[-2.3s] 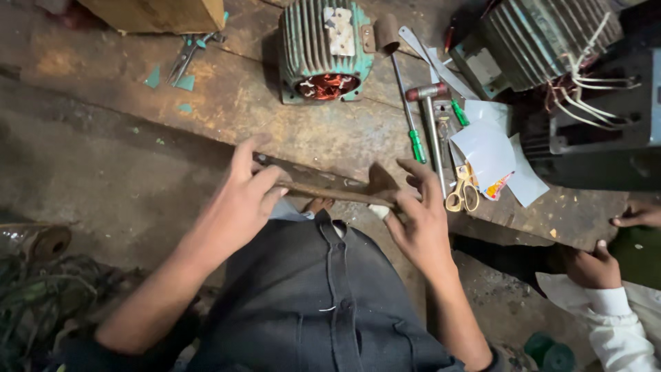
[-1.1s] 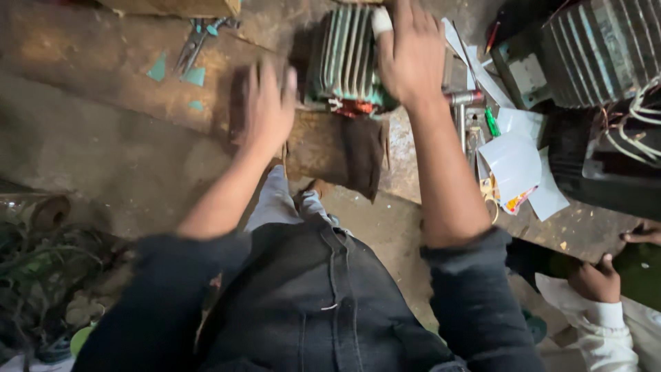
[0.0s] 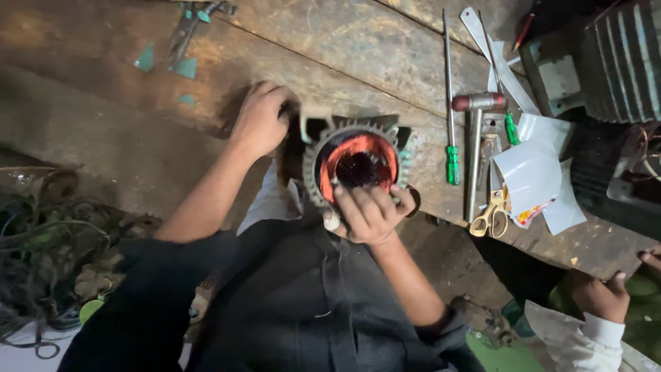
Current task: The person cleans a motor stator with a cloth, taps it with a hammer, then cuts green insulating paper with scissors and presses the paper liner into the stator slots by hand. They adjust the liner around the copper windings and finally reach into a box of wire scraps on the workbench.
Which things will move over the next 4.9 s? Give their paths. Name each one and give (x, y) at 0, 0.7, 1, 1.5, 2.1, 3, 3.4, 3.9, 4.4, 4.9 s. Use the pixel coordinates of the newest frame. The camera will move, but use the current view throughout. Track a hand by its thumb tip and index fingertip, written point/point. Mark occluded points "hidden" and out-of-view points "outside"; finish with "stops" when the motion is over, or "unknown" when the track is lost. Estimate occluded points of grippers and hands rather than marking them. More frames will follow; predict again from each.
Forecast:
small green motor stator with copper windings: (357, 165) (352, 175) (343, 145) (338, 145) (351, 147) (347, 153) (351, 149) (347, 143) (341, 149) (339, 158)
brown cloth: (291, 155) (310, 125) (320, 108) (340, 75) stops
left hand: (290, 110)/(295, 95) (333, 84)/(347, 72) (426, 59)/(418, 52) (286, 94)/(288, 80) (322, 186)/(332, 112) (317, 183)/(322, 164) (320, 175)/(328, 157) (354, 126)/(373, 113) (344, 134)/(362, 122) (341, 148)/(366, 135)
right hand: (327, 209)/(340, 183) (411, 198)/(418, 165) (344, 237)/(374, 198) (381, 74)/(393, 61) (386, 90)/(412, 61) (330, 198)/(339, 185) (340, 195)/(343, 178) (366, 156)/(383, 134) (362, 166)/(373, 139) (360, 176)/(375, 144)

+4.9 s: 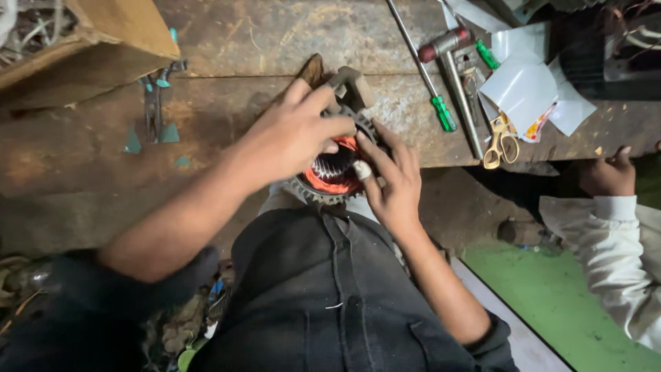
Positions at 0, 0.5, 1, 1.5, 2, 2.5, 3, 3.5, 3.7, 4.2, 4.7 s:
small green motor stator with copper windings: (334, 155) (333, 136) (331, 128) (330, 116) (329, 111) (324, 113) (322, 114) stops
long green-handled screwdriver: (421, 67) (421, 67) (421, 67) (470, 86) (546, 129) (489, 107) (479, 155) (467, 134) (482, 122) (386, 41) (468, 159)
left hand: (332, 146)/(350, 124) (324, 114)/(348, 98) (363, 170)/(328, 134) (357, 164)/(326, 130) (363, 137)/(331, 136) (342, 158)/(319, 142) (332, 146)/(309, 139) (334, 146)/(312, 137) (339, 147)/(314, 131) (341, 146)/(315, 132) (320, 145)/(308, 141)
right hand: (359, 162)/(361, 129) (357, 139)/(363, 106) (437, 121)/(449, 93) (495, 72)/(516, 38) (488, 136)/(504, 126) (429, 136)/(436, 131) (443, 156)/(454, 149) (448, 137)/(457, 128) (452, 132)/(460, 121) (394, 100)/(385, 95) (432, 161)/(441, 158)

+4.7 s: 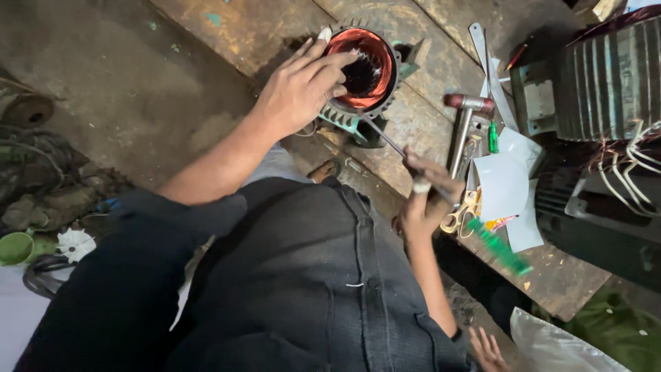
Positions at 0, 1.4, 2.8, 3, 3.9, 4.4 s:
small green motor stator with copper windings: (360, 72) (361, 74) (358, 69) (358, 70) (354, 63) (347, 50)
long green-handled screwdriver: (446, 196) (479, 190) (557, 79) (520, 47) outside outside
left hand: (342, 92)/(337, 79) (353, 115)/(350, 88) (352, 81)/(337, 33) (352, 73)/(346, 28) (344, 78)/(349, 44) (345, 77)/(331, 29)
right hand: (418, 174)/(427, 176) (438, 162)/(438, 157) (501, 53)/(510, 61) (490, 17)/(508, 34) outside outside

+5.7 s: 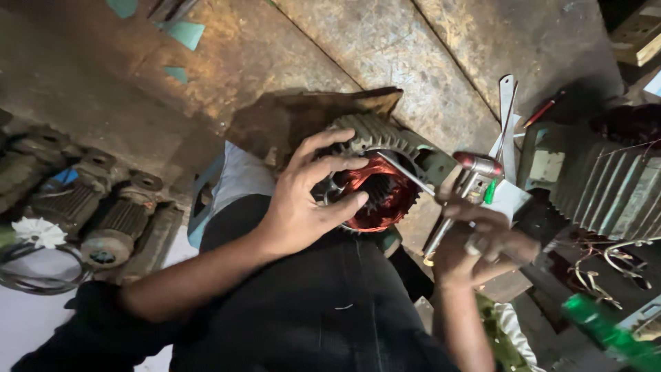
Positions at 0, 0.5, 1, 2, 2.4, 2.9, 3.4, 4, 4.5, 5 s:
long green-handled screwdriver: (516, 263) (294, 284) (297, 291) (626, 257) (448, 160) (417, 145) stops
left hand: (362, 200)/(363, 162) (345, 204)/(345, 163) (353, 203)/(338, 159) (363, 203)/(347, 163) (354, 193)/(360, 152) (355, 185)/(356, 144) (353, 194)/(352, 154) (343, 195)/(336, 185) stops
right hand: (496, 231)/(487, 219) (328, 254)/(321, 246) (317, 266)/(310, 257) (584, 245)/(588, 230) (450, 185)/(465, 164) (408, 203)/(398, 194) (414, 217)/(408, 194) (397, 209)/(398, 200) stops

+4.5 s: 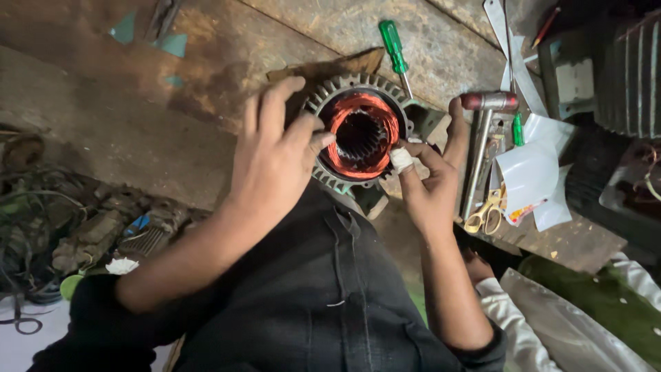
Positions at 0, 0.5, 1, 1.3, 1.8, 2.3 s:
small green motor stator with copper windings: (359, 132) (366, 130) (363, 127) (365, 136) (390, 156) (352, 160)
left hand: (328, 138)/(315, 125) (332, 148)/(324, 135) (351, 148)/(338, 136) (331, 157)/(328, 141) (332, 161)/(333, 149) (291, 164)/(287, 145)
right hand: (393, 154)/(396, 145) (394, 154)/(395, 148) (395, 155)/(393, 145) (396, 161)/(393, 147) (378, 187)/(385, 167) (391, 168)/(398, 130)

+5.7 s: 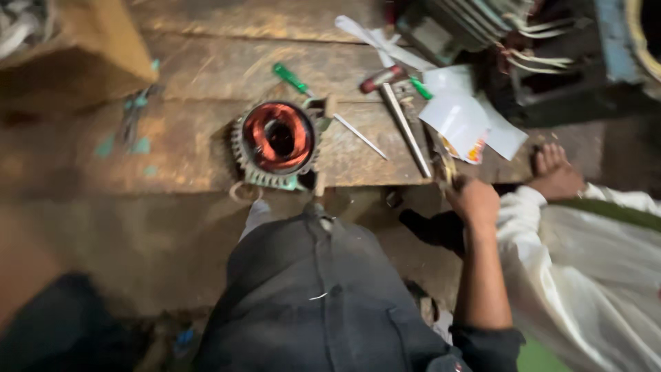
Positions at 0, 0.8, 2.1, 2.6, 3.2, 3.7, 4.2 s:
gold-handled scissors: (445, 165) (415, 180) (427, 156) (392, 144) stops
green insulating paper strip: hidden (429, 93) (418, 134) (357, 182) (292, 168) (273, 164) (281, 164)
left hand: (93, 55)/(66, 12) (414, 133)/(404, 82) (407, 153)/(407, 108) (352, 210)/(342, 195) (255, 177)/(248, 169) (244, 168)/(241, 156) (259, 182)/(266, 164)
right hand: (441, 183)/(452, 179) (402, 225)/(404, 223) (416, 203)/(420, 199) (411, 177)/(395, 158) (332, 163)/(312, 156) (323, 166)/(299, 154) (317, 168)/(298, 155)

